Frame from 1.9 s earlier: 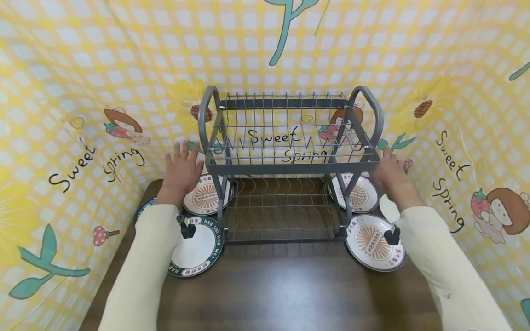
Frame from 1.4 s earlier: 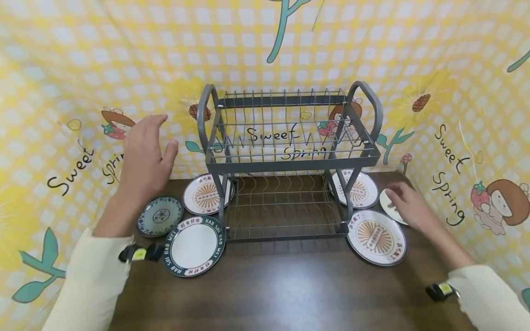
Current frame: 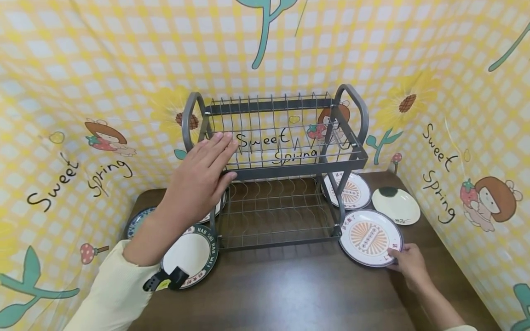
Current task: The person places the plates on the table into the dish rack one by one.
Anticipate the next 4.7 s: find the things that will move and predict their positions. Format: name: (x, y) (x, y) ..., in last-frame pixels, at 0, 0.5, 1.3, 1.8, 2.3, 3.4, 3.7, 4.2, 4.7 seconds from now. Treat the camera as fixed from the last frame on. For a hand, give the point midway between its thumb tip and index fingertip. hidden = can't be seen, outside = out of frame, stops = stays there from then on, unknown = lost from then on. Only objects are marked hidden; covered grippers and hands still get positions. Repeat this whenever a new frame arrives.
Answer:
white plate with orange sunburst: (371, 238) (377, 230) (409, 187) (415, 163) (428, 144) (427, 84) (397, 78) (355, 88) (347, 91)
right hand: (381, 248) (390, 238) (415, 205) (423, 184) (435, 168) (430, 119) (403, 113) (366, 113) (353, 109)

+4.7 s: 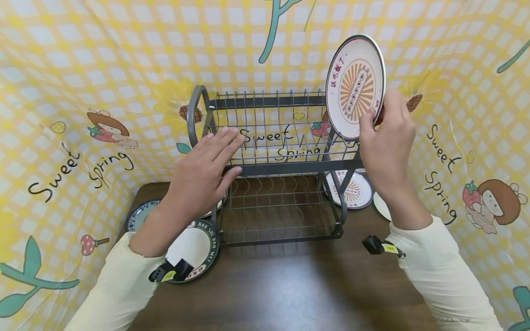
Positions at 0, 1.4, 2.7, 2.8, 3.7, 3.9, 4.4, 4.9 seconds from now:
right hand: (362, 107) (358, 94) (364, 98) (363, 98) (396, 144) (371, 177) (356, 201) (355, 199)

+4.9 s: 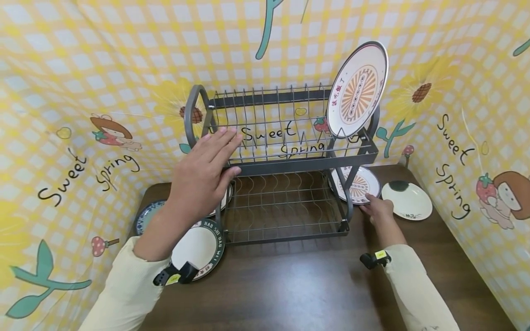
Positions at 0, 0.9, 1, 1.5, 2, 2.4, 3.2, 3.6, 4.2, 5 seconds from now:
white plate with orange sunburst: (355, 185) (357, 188) (358, 187) (365, 184) (383, 173) (402, 156) (444, 118) (464, 100) (490, 69) (475, 32)
right hand: (362, 195) (360, 199) (361, 198) (367, 195) (387, 185) (407, 175) (448, 147) (468, 131) (500, 105) (483, 77)

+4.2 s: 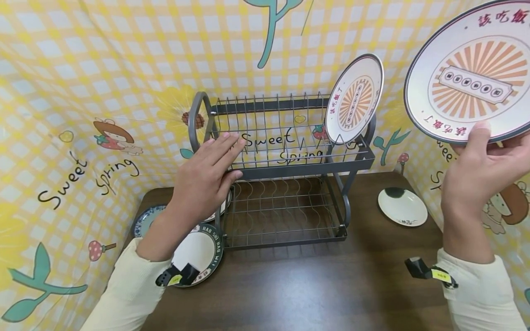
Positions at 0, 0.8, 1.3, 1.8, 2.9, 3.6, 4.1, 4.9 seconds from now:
white plate with orange sunburst: (476, 80) (459, 48) (404, 52) (352, 70) (332, 95) (335, 100) (337, 101) (339, 102)
right hand: (488, 114) (471, 88) (409, 88) (366, 101) (339, 107) (341, 104) (336, 109) (370, 125)

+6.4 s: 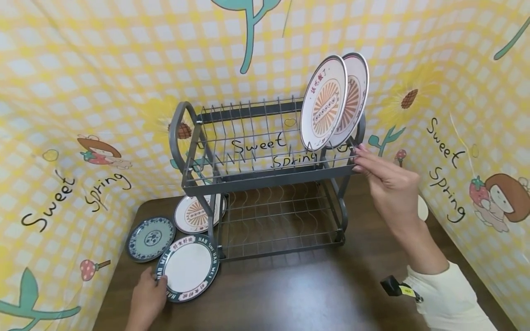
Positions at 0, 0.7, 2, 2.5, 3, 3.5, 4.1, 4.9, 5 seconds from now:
white plate with dark green lettered rim: (188, 268) (188, 269) (170, 256) (182, 250) (196, 246) (221, 236) (246, 231) (274, 221) (274, 222)
left hand: (147, 269) (151, 274) (130, 260) (140, 252) (153, 245) (175, 233) (202, 226) (227, 216) (228, 215)
right hand: (344, 163) (344, 162) (344, 164) (344, 164) (345, 163) (345, 163) (348, 161) (306, 218) (307, 218)

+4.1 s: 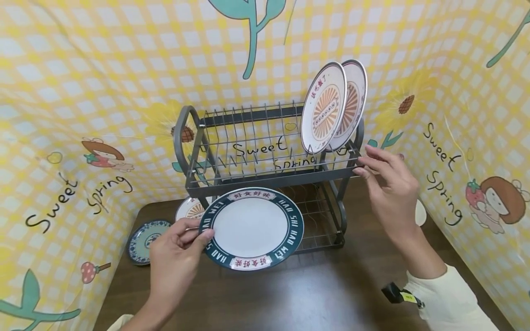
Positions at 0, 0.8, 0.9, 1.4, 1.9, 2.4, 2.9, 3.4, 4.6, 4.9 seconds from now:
white plate with dark green lettered rim: (251, 228) (279, 219) (280, 219) (289, 212) (346, 144) (357, 105) (329, 83) (316, 87) (300, 104) (299, 107)
left hand: (205, 226) (230, 216) (231, 216) (226, 202) (218, 176) stops
right hand: (348, 163) (307, 218) (308, 219) (320, 220) (376, 180) (378, 156) (350, 123) (335, 109) (310, 113) (309, 119)

